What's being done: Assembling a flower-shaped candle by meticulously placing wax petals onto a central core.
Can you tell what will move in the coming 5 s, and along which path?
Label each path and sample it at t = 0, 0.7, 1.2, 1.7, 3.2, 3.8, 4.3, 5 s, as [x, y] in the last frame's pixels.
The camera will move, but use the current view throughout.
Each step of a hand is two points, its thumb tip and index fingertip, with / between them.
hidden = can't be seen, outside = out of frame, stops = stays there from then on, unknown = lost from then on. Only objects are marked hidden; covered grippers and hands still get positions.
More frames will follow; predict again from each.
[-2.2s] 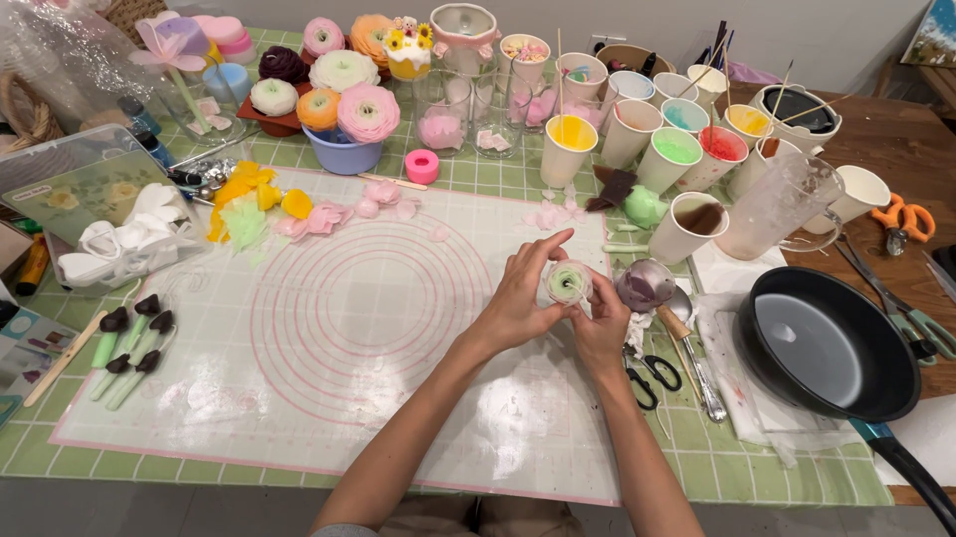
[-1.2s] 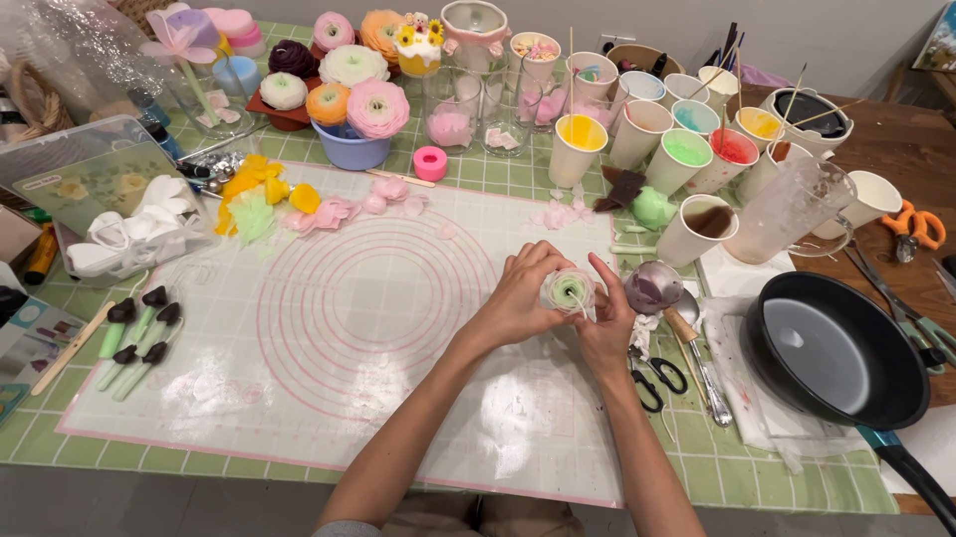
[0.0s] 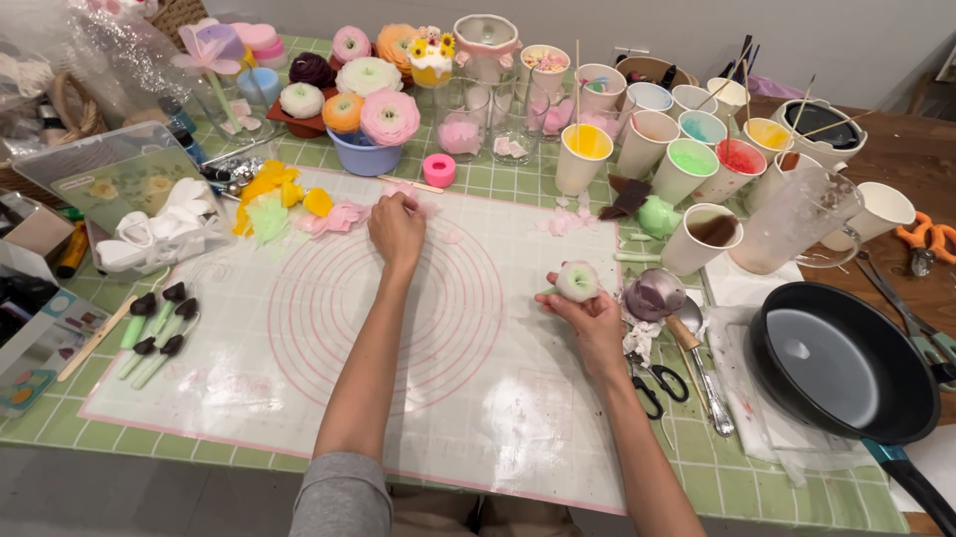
green and white wax flower candle: [577, 280] [572, 281] [580, 284] [582, 275] [571, 289] [561, 293] [558, 297] [572, 290]
thin pale pink wax petal: hidden [641, 207] [731, 283] [813, 352] [567, 266] [559, 273] [556, 277] hidden
left hand: [419, 212]/[410, 209] [641, 205]/[631, 195] [807, 339]/[815, 334] [815, 338]/[826, 324] [569, 263]/[573, 259] [557, 269]/[560, 267] [552, 271]/[558, 269] [555, 268]/[564, 260]
right hand: [557, 297]/[560, 271] [551, 299]/[561, 275] [562, 302]/[565, 270] [566, 295]/[577, 269] [551, 303]/[570, 268] [545, 307]/[559, 276] [537, 313]/[550, 280] [549, 304]/[571, 275]

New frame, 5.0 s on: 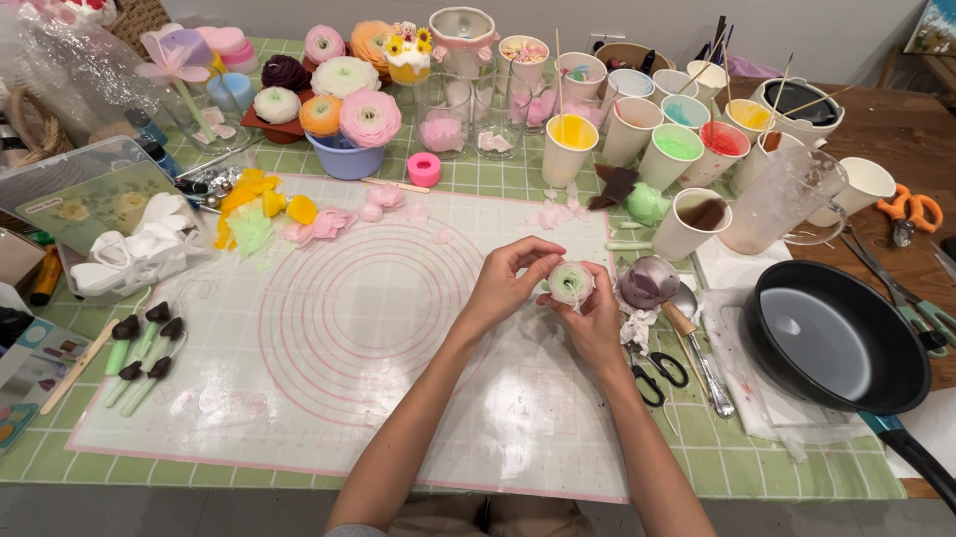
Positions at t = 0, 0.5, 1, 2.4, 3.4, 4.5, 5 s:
thin pale pink wax petal: [415, 215] [415, 215] [415, 215] [415, 215] [401, 214] [812, 322] [782, 277]
left hand: [554, 262]/[562, 253] [546, 248]/[560, 242] [553, 257]/[566, 263] [544, 249]/[564, 257] [408, 214]/[398, 213] [795, 307]/[798, 304] [792, 314]/[799, 319]

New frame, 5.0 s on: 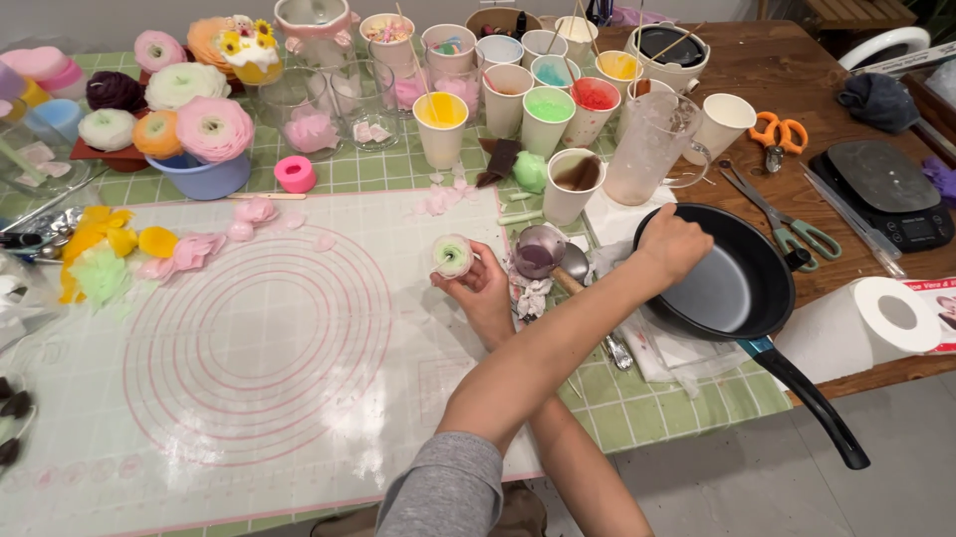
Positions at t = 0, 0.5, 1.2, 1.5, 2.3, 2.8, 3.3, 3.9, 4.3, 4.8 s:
green and white wax flower candle: [451, 255] [454, 260] [457, 267] [456, 269] stops
thin pale pink wax petal: [633, 230] [576, 183] [431, 255] [431, 258] hidden hidden hidden hidden hidden hidden
left hand: [678, 255]/[686, 258] [587, 170]/[587, 159] [445, 241]/[446, 234] [444, 247]/[447, 240] [455, 317]/[448, 250] [454, 314]/[442, 257] [451, 313]/[439, 258] stops

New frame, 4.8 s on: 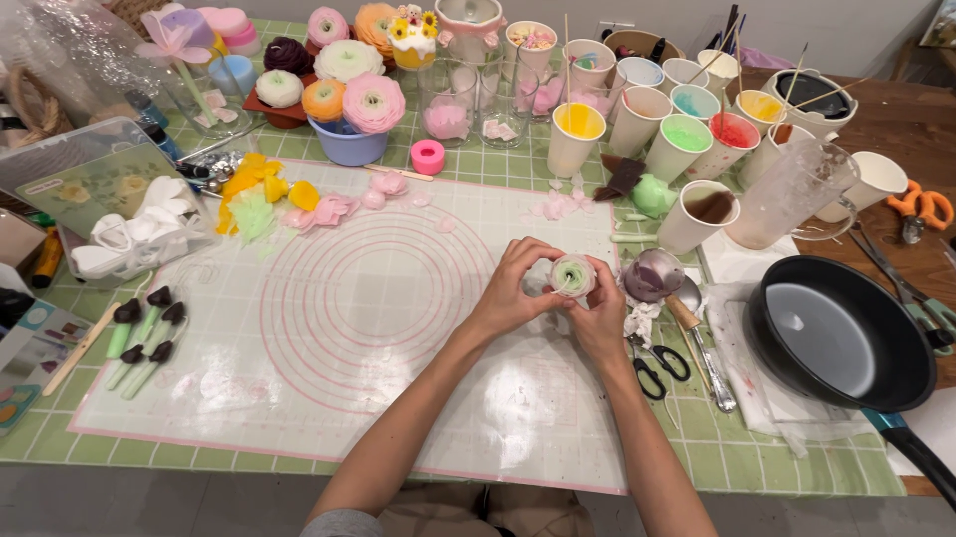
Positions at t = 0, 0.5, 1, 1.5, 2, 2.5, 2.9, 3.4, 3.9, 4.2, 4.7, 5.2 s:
thin pale pink wax petal: [447, 224] [447, 224] [447, 224] [447, 224] [448, 227] [739, 211] [762, 226] [790, 243] [817, 260] [616, 207] [588, 257] [583, 262]
left hand: [570, 307]/[562, 260] [570, 309]/[566, 260] [567, 309]/[573, 259] [549, 300]/[563, 263] [448, 229]/[436, 228] [721, 205]/[731, 192] [815, 302]/[824, 301] [801, 316]/[808, 320] [803, 250]/[812, 245] [608, 197]/[609, 188] [577, 253]/[583, 246] [580, 257]/[580, 252]
right hand: [556, 291]/[572, 260] [553, 293]/[581, 244] [564, 286]/[578, 253] [557, 287]/[573, 261] [552, 288]/[560, 263] [559, 286]/[572, 261] [556, 285]/[577, 253] [558, 284]/[577, 253] [554, 288]/[578, 253] [565, 290]/[595, 241] [560, 296]/[581, 251] [556, 300]/[576, 258]

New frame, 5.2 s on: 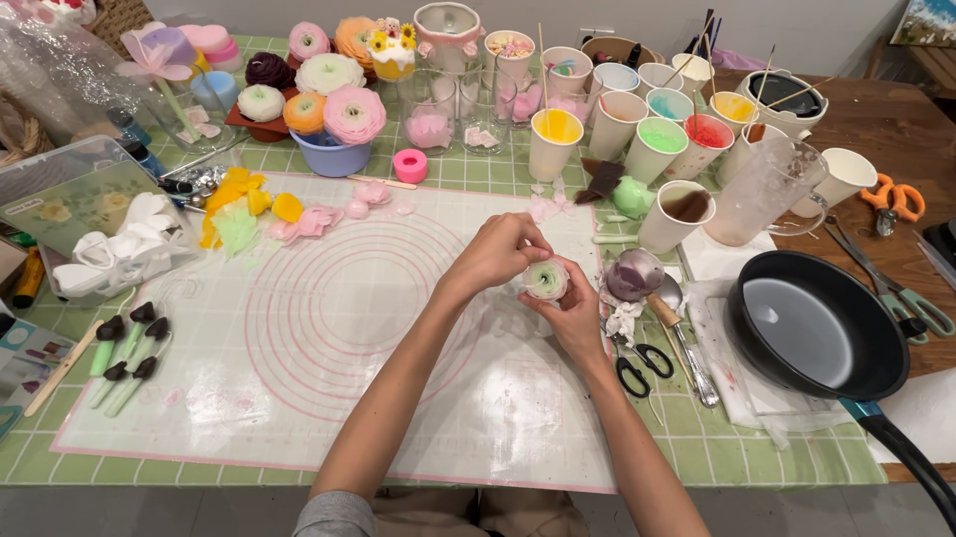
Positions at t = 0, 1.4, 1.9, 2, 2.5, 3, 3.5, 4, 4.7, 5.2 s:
left hand: [545, 255]/[545, 250] [532, 309]/[531, 259] [535, 309]/[535, 263] [535, 309]/[535, 262] [537, 306]/[536, 259] [538, 306]/[536, 257] [538, 306]/[537, 260] [542, 305]/[518, 227] [520, 278]/[524, 234] [488, 253]/[524, 235]
right hand: [524, 299]/[542, 257] [528, 302]/[535, 264] [532, 300]/[538, 265] [532, 299]/[538, 266] [531, 298]/[541, 264] [533, 296]/[544, 260] [531, 296]/[544, 263] [544, 286]/[552, 263] stops

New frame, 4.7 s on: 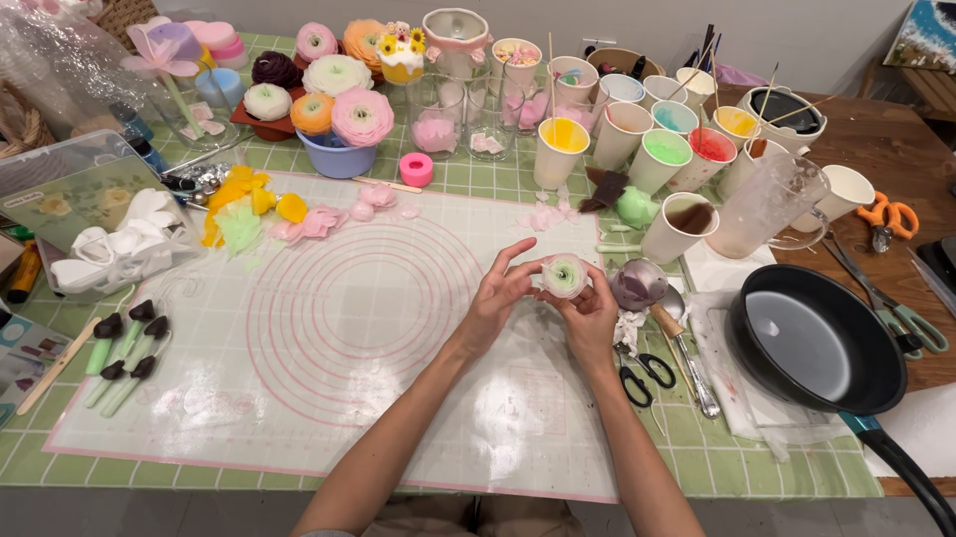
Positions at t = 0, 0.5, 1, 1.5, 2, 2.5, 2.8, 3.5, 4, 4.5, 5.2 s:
green and white wax flower candle: [563, 276] [559, 280] [551, 277] [555, 278] [556, 283] [555, 283] [556, 281] [556, 280] [557, 278] [553, 276] [541, 276]
stack of pink wax petals: [378, 195] [378, 195] [378, 195] [378, 195] [378, 195] [378, 195] [378, 195] [413, 221] [433, 236] stops
small cupped pink wax petal: [361, 212] [361, 212] [361, 212] [361, 212] [361, 212] [361, 212] [361, 212] hidden hidden hidden [417, 224]
left hand: [531, 285]/[535, 241] [501, 259]/[535, 242] [536, 289]/[535, 252] [541, 294]/[546, 262] [538, 300]/[541, 256] [515, 293]/[531, 252] [449, 223]/[456, 202] [413, 213]/[419, 193] [405, 228]/[415, 203] [373, 222]/[370, 210] [405, 231]/[410, 211]
right hand: [551, 291]/[568, 261] [546, 294]/[557, 264] [534, 305]/[537, 272] [538, 302]/[541, 277] [534, 301]/[545, 266] [534, 300]/[546, 270] [535, 300]/[545, 276] [536, 299]/[545, 274] [538, 300]/[539, 276] [539, 298]/[542, 275] [528, 298]/[530, 267]

